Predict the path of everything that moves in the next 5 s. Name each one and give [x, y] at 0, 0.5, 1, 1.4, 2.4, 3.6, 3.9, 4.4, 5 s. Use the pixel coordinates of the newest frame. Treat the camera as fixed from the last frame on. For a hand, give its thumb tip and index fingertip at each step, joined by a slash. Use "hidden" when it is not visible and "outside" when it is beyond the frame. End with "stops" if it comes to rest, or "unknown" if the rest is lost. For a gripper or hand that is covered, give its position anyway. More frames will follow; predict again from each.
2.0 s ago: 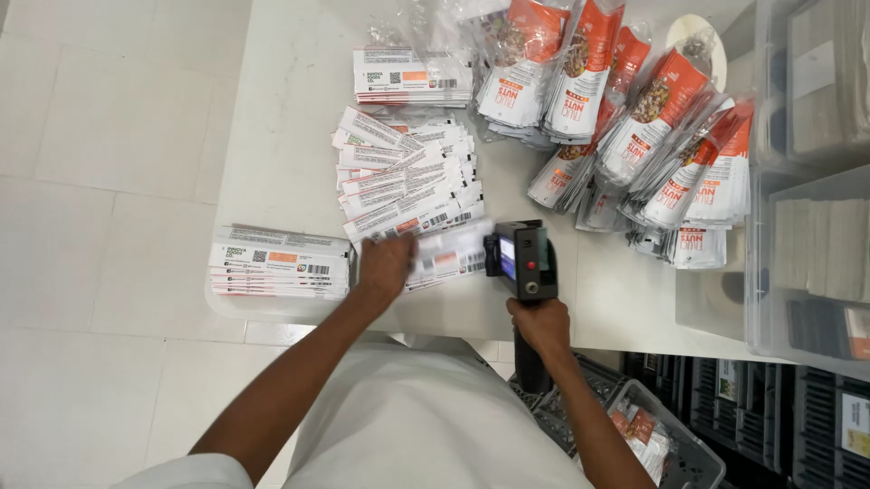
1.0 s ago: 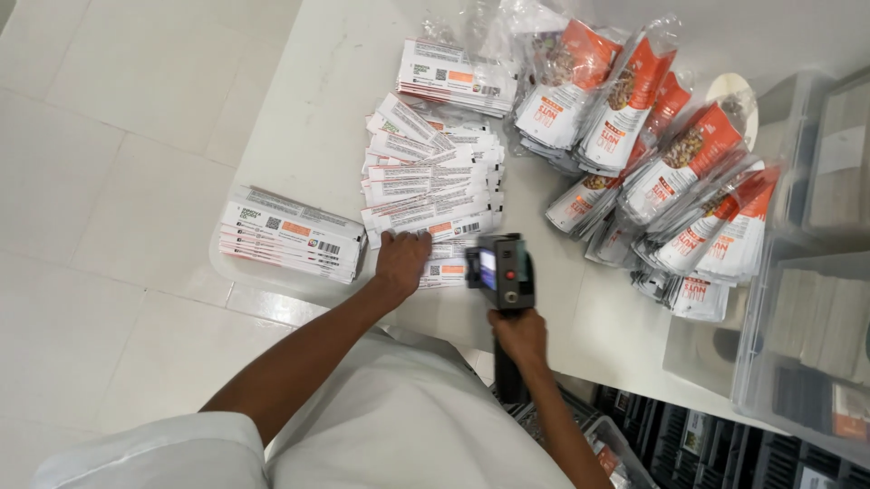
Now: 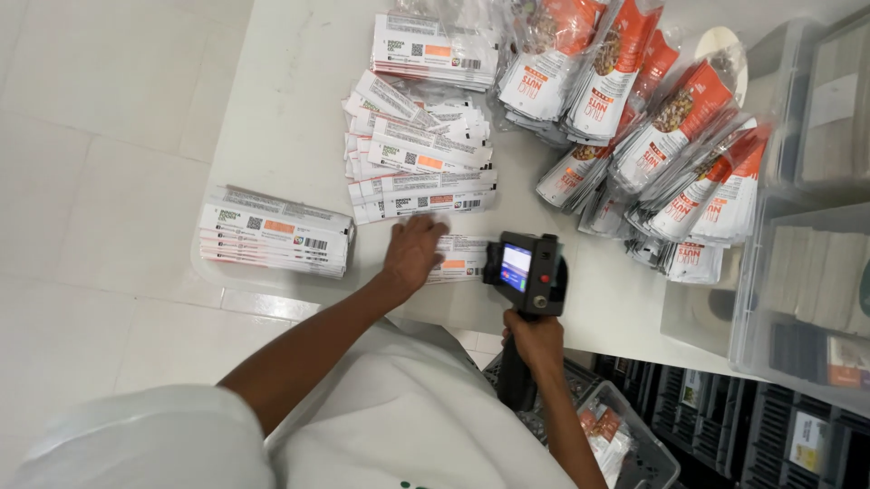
black handheld inkjet printer: [530, 276] [543, 274] [523, 272] [491, 272] [530, 274] [544, 269] [496, 268] [542, 268] [556, 278]
white printed wrapper: [450, 261] [451, 247] [432, 205] hidden hidden hidden hidden hidden hidden
left hand: [440, 260]/[446, 235] [427, 245]/[425, 240] [416, 258]/[426, 248] [419, 252]/[424, 238] [407, 226]/[414, 207] [419, 257]/[426, 257] [423, 264]/[429, 238] [423, 263]/[423, 265] [432, 284]/[439, 247]
right hand: [504, 320]/[504, 328] [518, 316]/[523, 324] [502, 314]/[518, 318] [476, 317]/[482, 324] [502, 316]/[508, 323] [519, 314]/[524, 321] [483, 313]/[495, 316] [523, 316]/[526, 321] [541, 324]/[539, 328]

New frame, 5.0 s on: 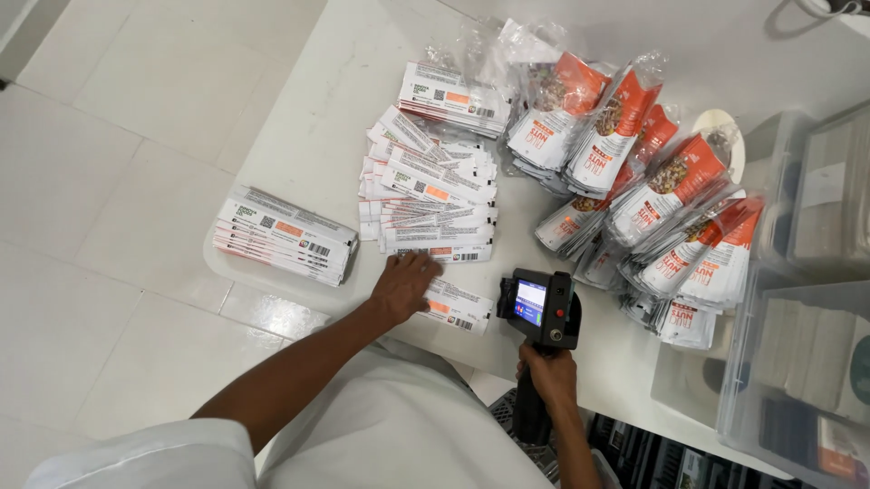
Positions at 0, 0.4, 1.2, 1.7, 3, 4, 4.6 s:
black handheld inkjet printer: [542, 311] [554, 307] [555, 302] [525, 292] [348, 246] [396, 260] [388, 260]
neat stack of white wrappers: [285, 238] [285, 238] [285, 238] [300, 252] [307, 260] [280, 257] [280, 257]
loose pile of white wrappers: [428, 187] [428, 187] [456, 192] [450, 183] stops
white printed wrapper: [443, 303] [460, 280] hidden hidden hidden hidden hidden
white printed wrapper: hidden hidden hidden hidden [315, 250] [289, 169] [289, 169]
white printed wrapper: hidden hidden hidden hidden hidden [320, 229] [280, 165]
white printed wrapper: hidden hidden hidden hidden hidden [311, 258] [317, 220]
left hand: [425, 307]/[437, 273] [428, 265]/[431, 258] [440, 267]/[413, 185] [290, 287]/[315, 222] [306, 262]/[306, 244] [292, 242]/[294, 230] [286, 228]/[279, 226]
right hand: [523, 355]/[521, 359] [532, 351]/[530, 356] [534, 344]/[534, 349] [511, 339]/[510, 342] [335, 301]/[346, 308] [361, 311]/[377, 316] [355, 312]/[363, 323]

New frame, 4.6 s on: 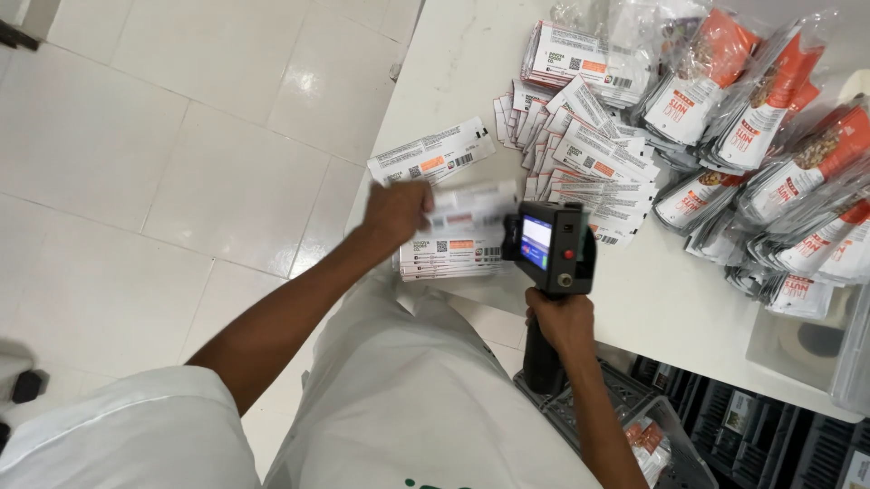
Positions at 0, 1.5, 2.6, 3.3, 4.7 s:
black handheld inkjet printer: [553, 250] [495, 249] [518, 260] [502, 258] [555, 262]
left hand: [433, 215]/[427, 213] [426, 254]/[425, 235] [435, 252]/[435, 222] [423, 248]/[426, 233] [423, 218]/[423, 216]
right hand: [524, 302]/[528, 311] [491, 300]/[497, 308] [499, 309]/[505, 316] [492, 307]/[499, 312] [523, 312]/[529, 318]

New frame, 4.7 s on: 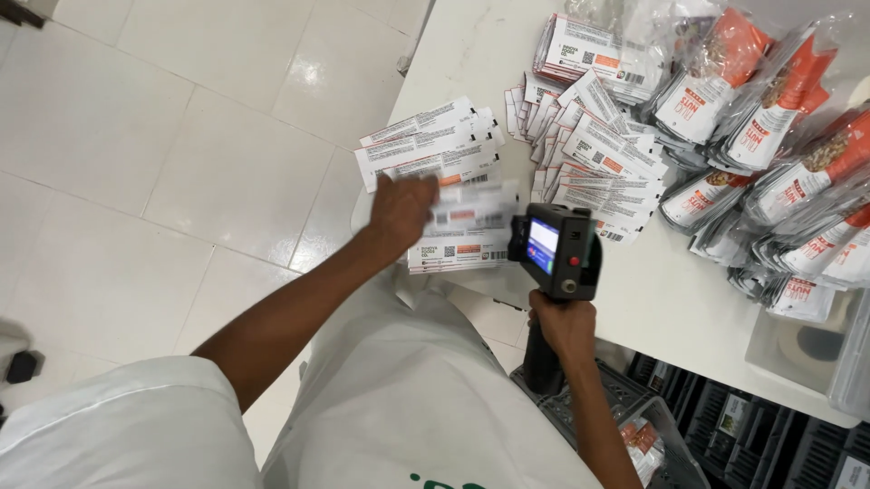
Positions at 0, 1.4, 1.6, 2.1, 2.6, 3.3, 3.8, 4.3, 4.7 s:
black handheld inkjet printer: [560, 254] [564, 240] [560, 252] [549, 260] [529, 261] [520, 263] [541, 262] [560, 260] [530, 258]
white printed wrapper: hidden [462, 233] [455, 195] [441, 174] hidden hidden hidden hidden hidden
white printed wrapper: hidden hidden [457, 248] [459, 238] [429, 174] hidden hidden hidden hidden
white printed wrapper: hidden hidden hidden hidden hidden hidden [451, 188] [433, 173] hidden
white printed wrapper: hidden hidden hidden hidden hidden hidden hidden [463, 214] [435, 166]
left hand: [429, 207]/[429, 205] [431, 232]/[433, 215] [427, 193]/[428, 184] [438, 244]/[439, 240] [433, 248]/[438, 220] [445, 241]/[443, 216] [427, 212]/[430, 192] [428, 218]/[429, 216] [430, 242]/[429, 227]
right hand: [526, 304]/[532, 310] [536, 290]/[543, 294] [529, 303]/[534, 310] [525, 305]/[527, 313] [511, 305]/[514, 314] [500, 311]/[502, 321] [516, 303]/[517, 315] [529, 305]/[530, 313] [512, 303]/[519, 312]

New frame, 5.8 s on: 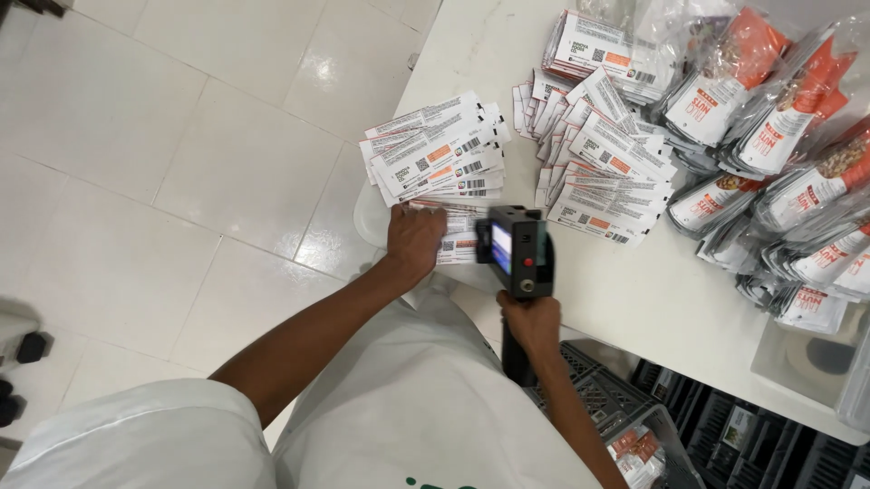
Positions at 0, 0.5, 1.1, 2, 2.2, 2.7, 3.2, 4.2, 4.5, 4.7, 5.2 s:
black handheld inkjet printer: [519, 255] [509, 257] [516, 258] [514, 260] [559, 263] [547, 261] [527, 258] [555, 268] [512, 261] [562, 264] [541, 264]
white printed wrapper: hidden hidden hidden hidden [466, 214] [442, 165] hidden hidden hidden hidden hidden
white printed wrapper: hidden hidden hidden hidden hidden [464, 230] [443, 166] hidden hidden hidden hidden
white printed wrapper: hidden hidden hidden hidden hidden hidden hidden hidden hidden [470, 220] [442, 177]
left hand: [434, 241]/[434, 235] [429, 237]/[434, 222] [435, 237]/[438, 226] [439, 239]/[439, 221] [448, 217]/[447, 209] [441, 238]/[441, 227] [437, 236]/[437, 207] [427, 187]/[432, 160] [435, 235]/[436, 231] [439, 235]/[438, 236] [440, 241]/[439, 228]
right hand: [502, 300]/[505, 308] [496, 304]/[498, 309] [499, 303]/[500, 311] [500, 305]/[503, 312] [528, 305]/[529, 314] [524, 305]/[525, 315] [507, 303]/[512, 311] [523, 312]/[523, 320] [496, 305]/[499, 313] [531, 305]/[530, 312] [522, 307]/[522, 312]

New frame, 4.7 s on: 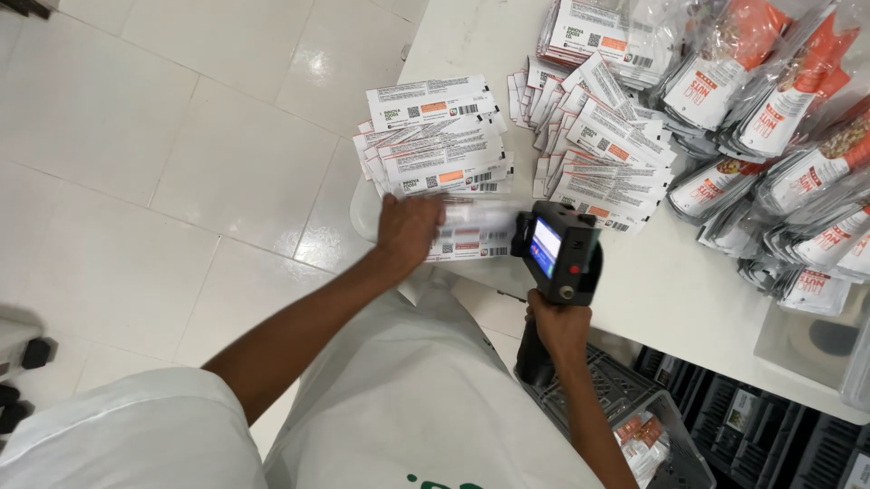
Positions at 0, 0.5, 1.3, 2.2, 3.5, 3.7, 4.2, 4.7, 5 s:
black handheld inkjet printer: [561, 255] [541, 256] [554, 257] [520, 256] [558, 257] [509, 256] [522, 255] [546, 257] [523, 252]
white printed wrapper: [468, 213] [438, 171] hidden hidden hidden hidden hidden hidden hidden
white printed wrapper: hidden hidden hidden hidden [464, 207] [438, 167] hidden hidden hidden
white printed wrapper: hidden hidden hidden hidden hidden hidden hidden [455, 194] [443, 177]
left hand: [437, 229]/[435, 230] [438, 235]/[437, 223] [424, 207]/[426, 188] [433, 237]/[434, 233] [423, 215]/[431, 208] [432, 239]/[433, 221] [440, 233]/[441, 210] [415, 205]/[424, 191] [432, 233]/[436, 226]
right hand: [532, 298]/[531, 305] [522, 299]/[522, 305] [525, 297]/[529, 305] [504, 297]/[509, 304] [526, 298]/[530, 309] [494, 298]/[495, 304] [502, 300]/[507, 303] [519, 298]/[523, 305] [509, 295]/[513, 300]

